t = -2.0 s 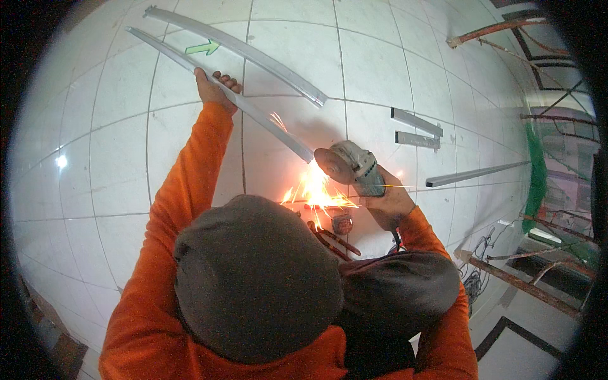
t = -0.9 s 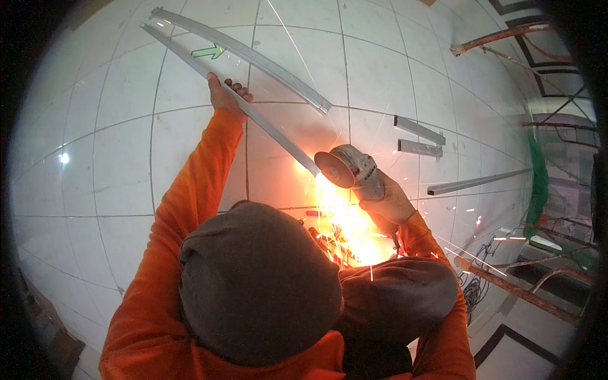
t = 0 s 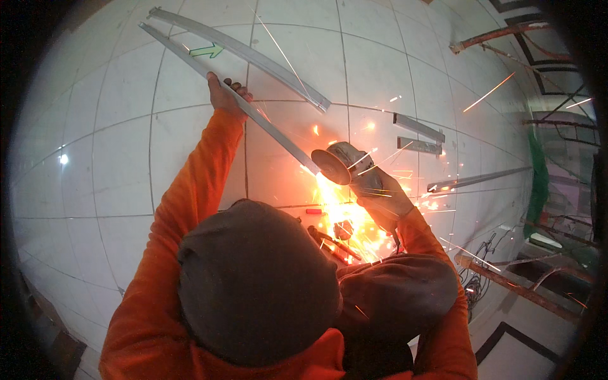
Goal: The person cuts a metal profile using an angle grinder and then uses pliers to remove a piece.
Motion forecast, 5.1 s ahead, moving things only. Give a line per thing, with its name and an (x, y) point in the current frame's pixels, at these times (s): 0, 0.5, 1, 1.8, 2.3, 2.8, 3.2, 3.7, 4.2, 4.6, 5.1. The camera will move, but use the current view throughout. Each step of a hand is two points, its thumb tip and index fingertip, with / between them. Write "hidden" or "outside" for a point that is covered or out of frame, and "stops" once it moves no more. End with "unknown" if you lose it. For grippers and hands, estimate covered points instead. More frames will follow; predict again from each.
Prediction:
angle grinder: (359, 171) (366, 169) (372, 173) (369, 175) (366, 173) stops
right hand: (358, 201)/(357, 177) (363, 201)/(364, 172) (369, 203)/(372, 175) (365, 204)/(369, 175) stops

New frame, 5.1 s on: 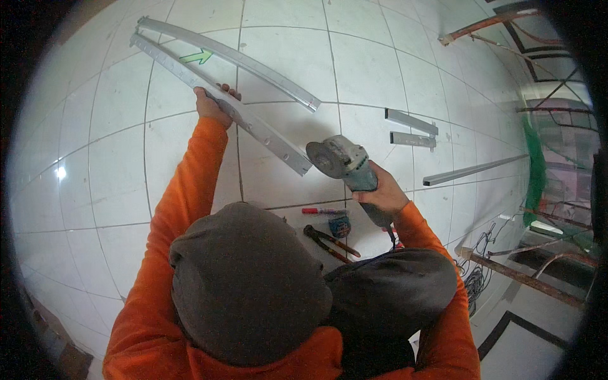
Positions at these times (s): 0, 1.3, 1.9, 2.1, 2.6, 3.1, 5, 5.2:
long silver slotted metal profile: (225, 103) (219, 100) (221, 101) (221, 99) (222, 99) (223, 100) (173, 97) (172, 96)
angle grinder: (355, 168) (356, 172) (354, 171) (353, 170) (351, 169) (349, 167) (425, 229) (431, 241)
left hand: (194, 89)/(216, 86) (184, 81)/(206, 85) (187, 82)/(210, 85) (188, 82)/(211, 86) (190, 82)/(212, 86) (194, 83)/(216, 88) (151, 69)/(172, 72) (155, 69)/(173, 73)
right hand: (354, 196)/(356, 169) (358, 200)/(358, 171) (356, 196)/(355, 174) (355, 196)/(354, 172) (354, 197)/(351, 172) (352, 195)/(349, 169) (427, 223)/(415, 220) (434, 236)/(423, 232)

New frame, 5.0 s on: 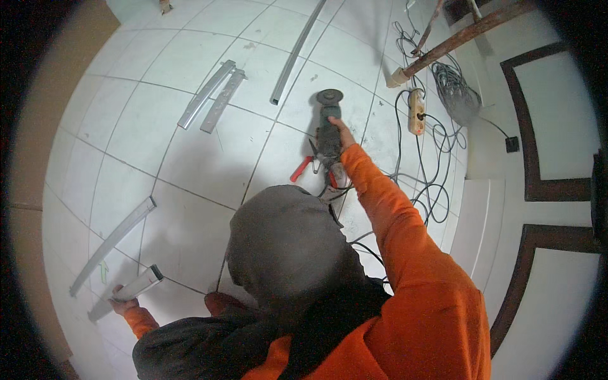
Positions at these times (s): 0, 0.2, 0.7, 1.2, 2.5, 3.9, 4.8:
long silver slotted metal profile: (131, 290) (131, 290) (141, 273) (148, 264) (83, 231) (179, 250) (193, 236)
angle grinder: (329, 128) (349, 125) (358, 125) (355, 119) stops
blue tape measure: (259, 232) (259, 232) (259, 232) (259, 232) (259, 232) (280, 144) (269, 150)
left hand: (108, 299)/(114, 284) (108, 297)/(114, 284) (131, 276)/(136, 268) (141, 264)/(152, 264) (93, 243)/(79, 230) (138, 307)/(142, 309) (145, 312)/(143, 311)
right hand: (330, 116)/(320, 126) (352, 114)/(341, 122) (354, 138)/(365, 130) (327, 161)/(333, 145) (280, 217)/(268, 202) (292, 147)/(270, 139) (277, 155)/(259, 144)

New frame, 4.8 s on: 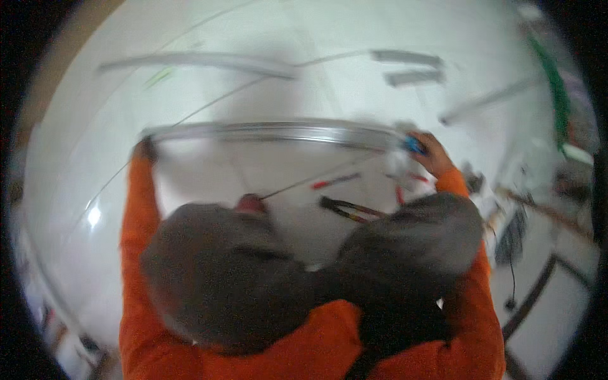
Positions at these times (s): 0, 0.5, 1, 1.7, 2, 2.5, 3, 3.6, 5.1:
long silver slotted metal profile: (280, 132) (290, 134) (290, 133) (280, 130) (260, 108) hidden hidden hidden hidden
blue tape measure: (413, 144) (418, 149) (417, 146) (368, 179) (380, 181) stops
red-handled end-cutting pliers: (348, 209) (348, 209) (348, 209) (348, 209) (343, 211) (423, 137) (534, 131) (530, 117) (591, 163)
left hand: (140, 147)/(138, 144) (128, 136)/(133, 134) (123, 134)/(127, 130) (268, 151)/(271, 125) (263, 119)/(261, 97) unknown
right hand: (408, 152)/(405, 131) (413, 159)/(409, 137) (411, 159)/(409, 133) (360, 202)/(361, 178) (351, 221)/(345, 200) (394, 142)/(388, 126) (467, 90)/(441, 60) (449, 109)/(432, 79) (507, 122)/(504, 70)

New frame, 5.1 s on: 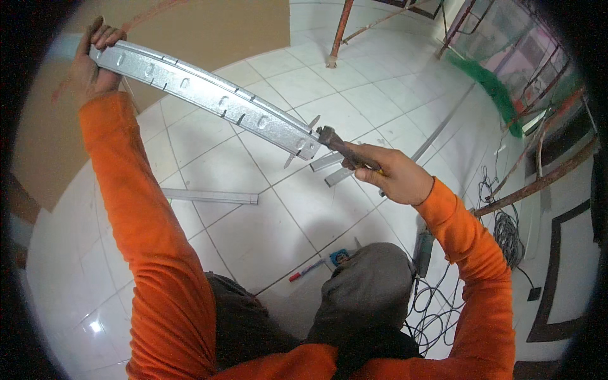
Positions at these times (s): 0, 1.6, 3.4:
long silver slotted metal profile: (123, 58) (202, 85) hidden
red-handled end-cutting pliers: (353, 157) (334, 190) (333, 170)
left hand: (91, 30)/(98, 23) outside unknown
right hand: (357, 173)/(340, 144) (361, 180)/(335, 172) (332, 182)/(328, 173)

